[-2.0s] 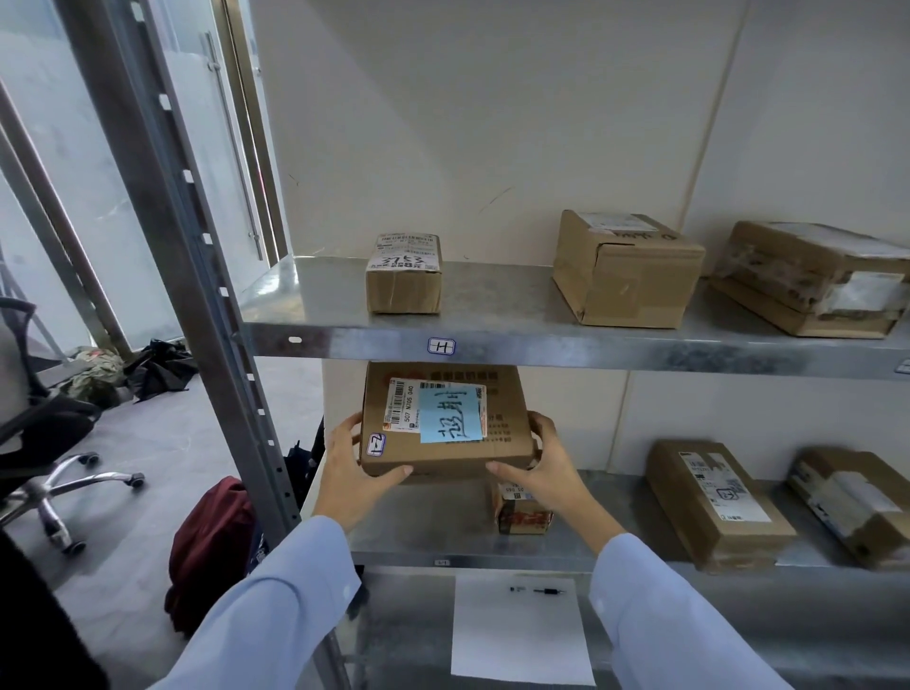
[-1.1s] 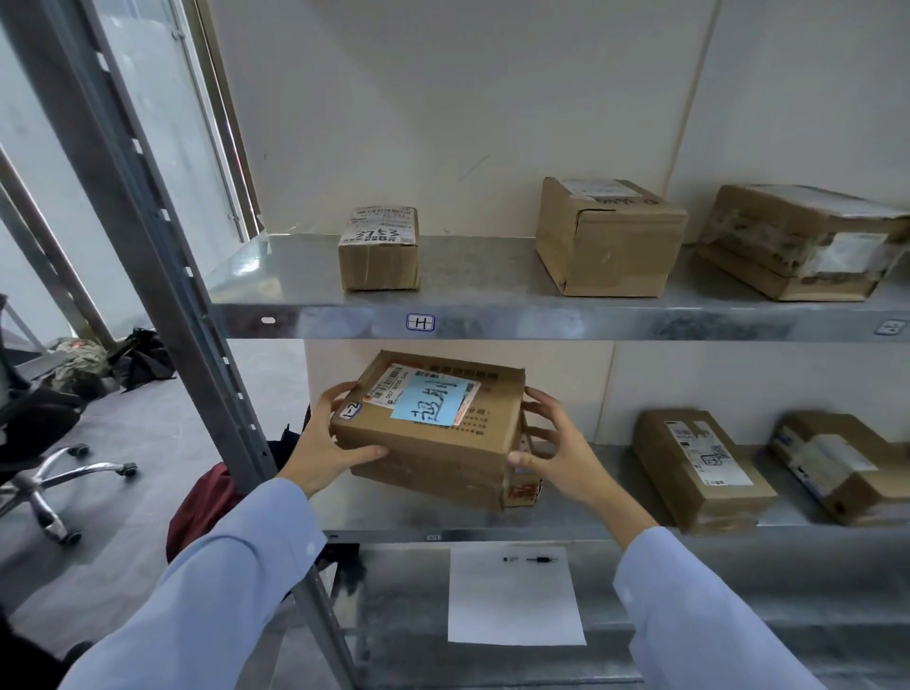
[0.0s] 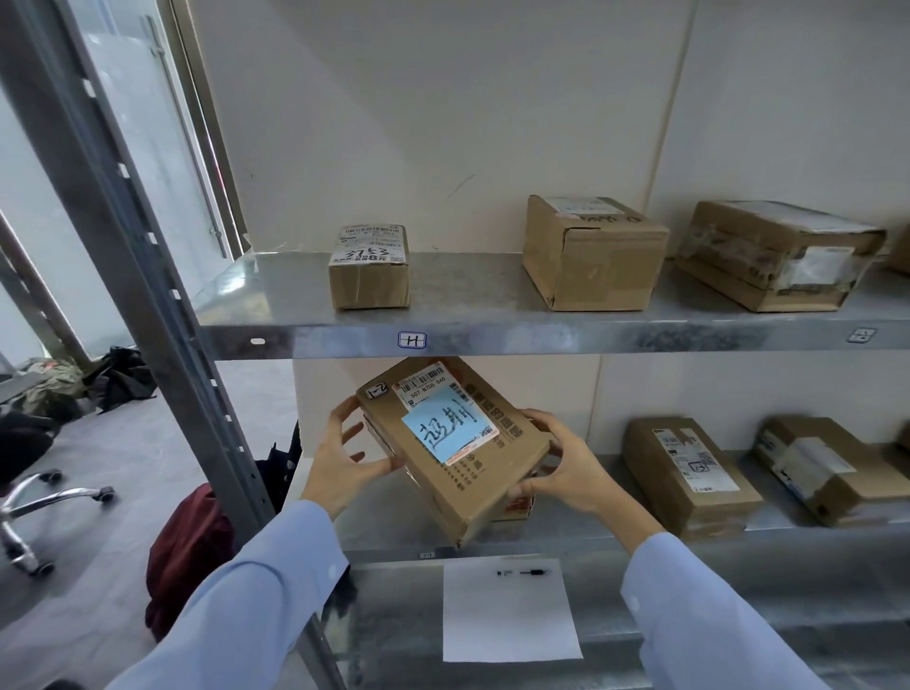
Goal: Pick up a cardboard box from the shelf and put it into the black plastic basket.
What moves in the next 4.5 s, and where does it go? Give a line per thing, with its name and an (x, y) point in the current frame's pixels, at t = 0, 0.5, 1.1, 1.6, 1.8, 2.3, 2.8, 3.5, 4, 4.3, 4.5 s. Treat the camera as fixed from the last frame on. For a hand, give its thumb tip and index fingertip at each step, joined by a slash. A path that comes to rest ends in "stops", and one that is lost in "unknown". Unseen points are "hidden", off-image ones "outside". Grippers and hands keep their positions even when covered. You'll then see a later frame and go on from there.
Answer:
cardboard box with blue note and 1-2 sticker: (452, 442) (444, 440) (438, 440) (438, 439) (423, 446) (434, 461) (646, 549) outside hidden hidden hidden
left hand: (407, 460)/(364, 396) (410, 477)/(375, 404) (400, 478)/(381, 424) (427, 528)/(383, 440) (421, 542)/(367, 449) (416, 558)/(375, 455) (598, 657)/(577, 504) outside unknown
right hand: (504, 492)/(515, 418) (485, 504)/(501, 416) (469, 507)/(493, 421) (461, 521)/(489, 424) (449, 538)/(475, 440) (446, 545)/(488, 456) (643, 646)/(731, 570) unknown

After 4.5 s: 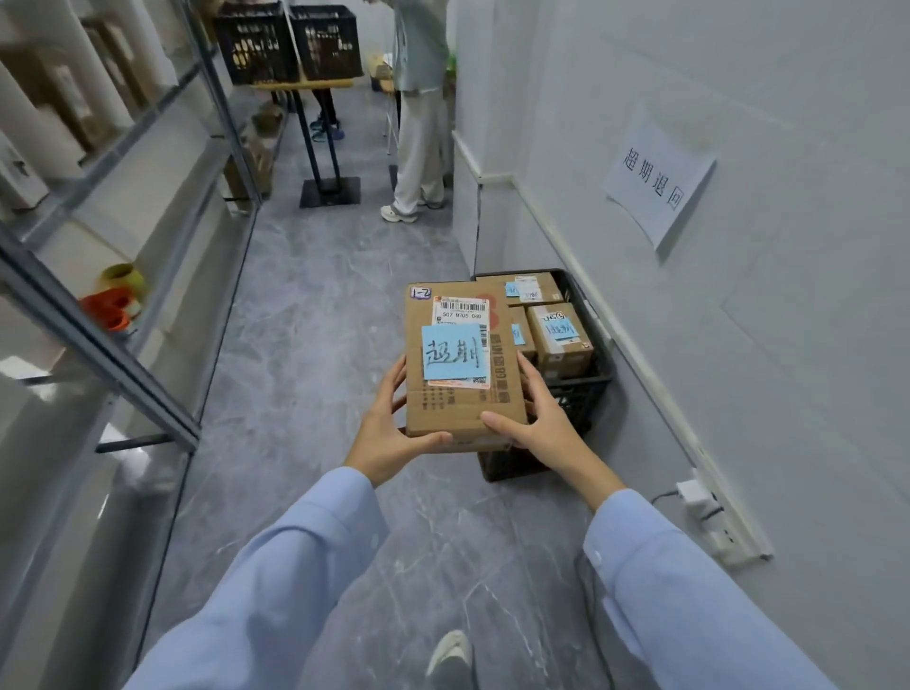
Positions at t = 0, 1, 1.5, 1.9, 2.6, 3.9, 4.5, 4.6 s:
cardboard box with blue note and 1-2 sticker: (464, 364) (533, 289) (535, 302) (546, 303) (580, 317) (527, 326) stops
left hand: (455, 433)/(410, 353) (538, 323)/(503, 290) (538, 336)/(507, 303) (530, 329)/(509, 310) (508, 355)/(504, 330) (491, 332)/(482, 313) (509, 326)/(499, 304) (506, 328)/(497, 305)
right hand: (480, 414)/(515, 349) (547, 309)/(556, 288) (548, 322)/(560, 302) (561, 321)/(573, 302) (595, 332)/(608, 317) (542, 345)/(553, 326) (542, 358)/(554, 337) (543, 356)/(556, 335)

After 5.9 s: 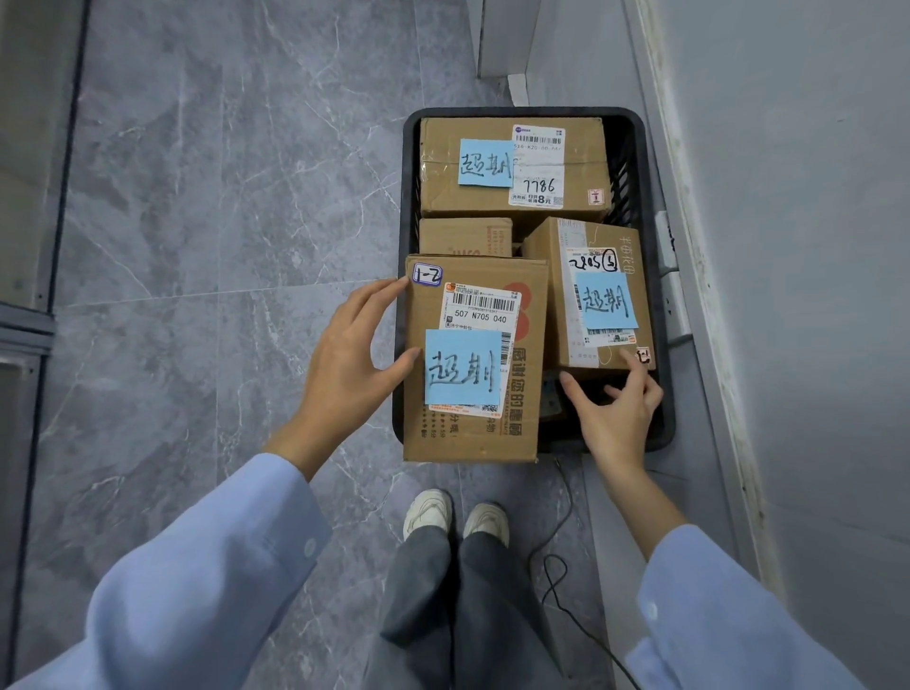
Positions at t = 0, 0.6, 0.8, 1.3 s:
left hand: (417, 344)/(402, 276) (410, 371)/(396, 300) (415, 392)/(401, 322) (419, 394)/(404, 322)
right hand: (566, 376)/(619, 347) (540, 397)/(562, 346) (519, 419)/(540, 352) (518, 420)/(538, 351)

